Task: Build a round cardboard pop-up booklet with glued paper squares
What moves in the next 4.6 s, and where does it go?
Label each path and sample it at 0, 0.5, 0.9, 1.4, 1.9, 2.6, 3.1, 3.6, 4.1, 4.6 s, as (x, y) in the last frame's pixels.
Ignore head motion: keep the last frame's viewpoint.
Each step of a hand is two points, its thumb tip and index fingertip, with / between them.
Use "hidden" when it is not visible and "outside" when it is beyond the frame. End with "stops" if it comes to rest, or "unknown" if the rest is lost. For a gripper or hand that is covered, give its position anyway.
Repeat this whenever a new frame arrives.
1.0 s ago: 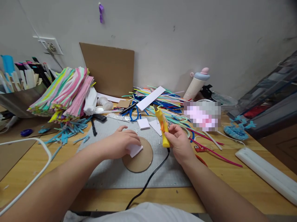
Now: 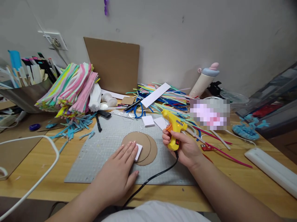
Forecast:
yellow hot glue gun: (174, 126) (164, 134) (156, 137) (157, 135) (157, 136) (156, 137) (156, 136) (185, 127) (182, 129) (176, 131)
white folded paper square: (148, 121) (148, 121) (148, 121) (148, 121) (148, 121) (148, 121) (148, 121) (150, 120) (140, 135) (141, 138)
left hand: (136, 171)/(140, 148) (129, 166)/(135, 144) (130, 168)/(139, 152) (122, 171)/(139, 154) (121, 168)/(139, 154) (130, 164)/(139, 147) (135, 172)/(141, 150) (149, 125)/(149, 119) (140, 140)/(143, 134) (142, 145)/(145, 134)
right hand: (170, 132)/(170, 127) (158, 139)/(155, 136) (150, 141)/(146, 135) (149, 141)/(146, 135) (149, 141)/(146, 135) (148, 141)/(145, 135) (150, 141)/(147, 135) (178, 129)/(177, 125) (176, 130)/(175, 127) (169, 132)/(168, 130)

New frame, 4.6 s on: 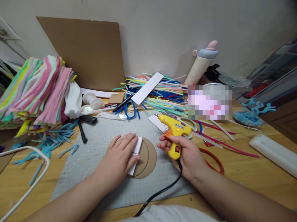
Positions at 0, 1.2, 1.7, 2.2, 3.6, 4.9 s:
round cardboard disc: (132, 157) (131, 157) (130, 161) stops
white folded paper square: (129, 163) (125, 160) (124, 160) (123, 161) (124, 161) (126, 160)
white folded paper square: (136, 145) (136, 147) (133, 157) (134, 154) (132, 155) (130, 155)
left hand: (137, 155)/(140, 140) (125, 176)/(123, 137) (122, 179)/(116, 135) (123, 183)/(117, 136) (123, 185)/(118, 137) (124, 183)/(119, 137)
right hand: (169, 136)/(167, 133) (190, 133)/(174, 130) (136, 170)/(124, 158) (128, 165)/(121, 163) (126, 166)/(118, 164) (122, 173)/(115, 165)

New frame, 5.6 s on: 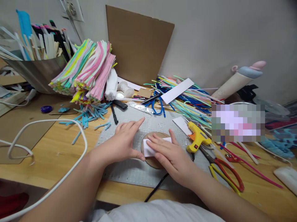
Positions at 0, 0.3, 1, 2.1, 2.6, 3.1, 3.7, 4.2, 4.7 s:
white folded paper square: (164, 144) (167, 145) (164, 145) (184, 135) (169, 144) (163, 146) (163, 146) (161, 146) (164, 145)
left hand: (146, 158)/(145, 119) (155, 149)/(161, 146) (156, 151)/(159, 152) (153, 150)/(162, 145) (154, 153)/(159, 149) (150, 153)/(156, 149) (149, 152)/(155, 149) (149, 154)/(163, 148) (151, 156)/(161, 149)
right hand: (158, 152)/(147, 143) (171, 151)/(165, 137) (169, 147)/(162, 146) (187, 141)/(187, 117) (178, 150)/(175, 148) (167, 153)/(164, 150) (166, 152)/(162, 150) (165, 153)/(163, 150) (191, 135)/(182, 133)

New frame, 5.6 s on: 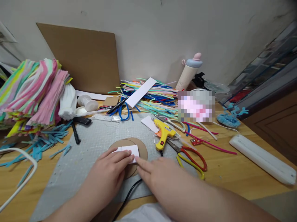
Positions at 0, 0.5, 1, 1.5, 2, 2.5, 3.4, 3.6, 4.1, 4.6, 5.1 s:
round cardboard disc: (124, 159) (124, 159) (124, 159) (124, 159) (124, 159) (124, 159) (124, 159) (124, 159) (123, 160) (114, 153) (124, 154)
white folded paper square: (116, 155) (116, 155) (116, 155) (116, 155) (116, 155) (116, 155) (116, 155) (116, 155) (116, 158) (103, 154) (114, 158)
white folded paper square: (131, 153) (131, 153) (131, 153) (131, 153) (131, 156) (129, 156) (126, 165) (128, 173) (137, 147) (141, 137) hidden
left hand: (122, 165)/(135, 159) (125, 161)/(135, 157) (117, 164)/(134, 157) (118, 157)/(128, 143) (114, 158)/(122, 150) (118, 165)/(119, 162) (114, 170)/(113, 152) (119, 173)/(124, 160) (121, 170)/(121, 150) (109, 166)/(104, 140) (122, 168)/(107, 141)
right hand: (149, 186)/(136, 168) (151, 210)/(156, 220) unknown

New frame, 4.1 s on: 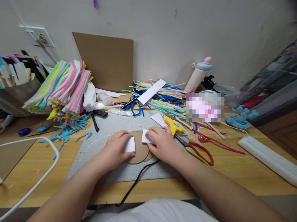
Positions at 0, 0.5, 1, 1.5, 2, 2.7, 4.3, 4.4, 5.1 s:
round cardboard disc: (135, 147) (131, 138) (139, 138) (139, 137) (135, 139) (134, 138) (92, 128) (95, 131) (125, 124)
white folded paper square: (129, 145) (122, 137) (131, 141) (137, 146) (136, 149) (133, 149) (101, 133) (103, 134) (127, 132)
white folded paper square: (148, 137) (152, 127) hidden hidden hidden hidden (147, 139) stops
black utility knife: (101, 113) (101, 113) (101, 113) (101, 113) (101, 113) (101, 113) (114, 105) (122, 106) (166, 118)
left hand: (134, 155)/(134, 138) (127, 146)/(123, 126) (137, 149)/(126, 125) (134, 145)/(134, 136) (137, 148)/(138, 140) (136, 149)/(137, 143) (97, 135)/(95, 130) (99, 138)/(96, 132) (127, 130)/(128, 126)
right hand: (150, 142)/(147, 138) (152, 134)/(151, 126) (146, 135)/(146, 125) (148, 139)/(153, 121) (135, 156)/(135, 143) (133, 154)/(135, 145) (107, 98)/(109, 98) (118, 104)/(122, 109) (167, 117)/(160, 127)

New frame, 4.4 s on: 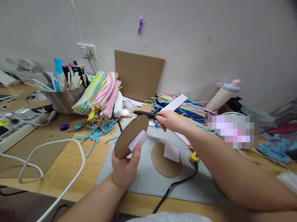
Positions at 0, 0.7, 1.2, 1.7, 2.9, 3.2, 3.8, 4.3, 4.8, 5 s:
round cardboard disc: (131, 136) (156, 133) (156, 136) (156, 140) (157, 140) (156, 140) (149, 138) (152, 136) (148, 132) (149, 133)
white folded paper square: (138, 141) (157, 142) (157, 143) (153, 148) (156, 145) (156, 144) (151, 142) (153, 142) (150, 139) (150, 139)
black utility knife: (148, 115) (198, 134) (186, 150) (172, 158) (172, 157) (171, 155) (185, 142) (187, 146) (182, 165) (183, 168)
left hand: (138, 145)/(134, 138) (161, 141)/(158, 137) (159, 146)/(161, 143) (154, 146)/(159, 139) (155, 146)/(159, 140) (155, 145)/(159, 139) (150, 143)/(152, 139) (153, 143)/(153, 141) (152, 141)/(149, 136) (152, 140)/(149, 136)
right hand: (152, 114)/(154, 119) (207, 136)/(196, 144) (189, 159)/(184, 139) (184, 168)/(172, 150) (185, 168)/(173, 150) (185, 166)/(174, 149) (190, 152)/(182, 137) (188, 148)/(187, 151) (181, 157)/(171, 145) (181, 159)/(172, 143)

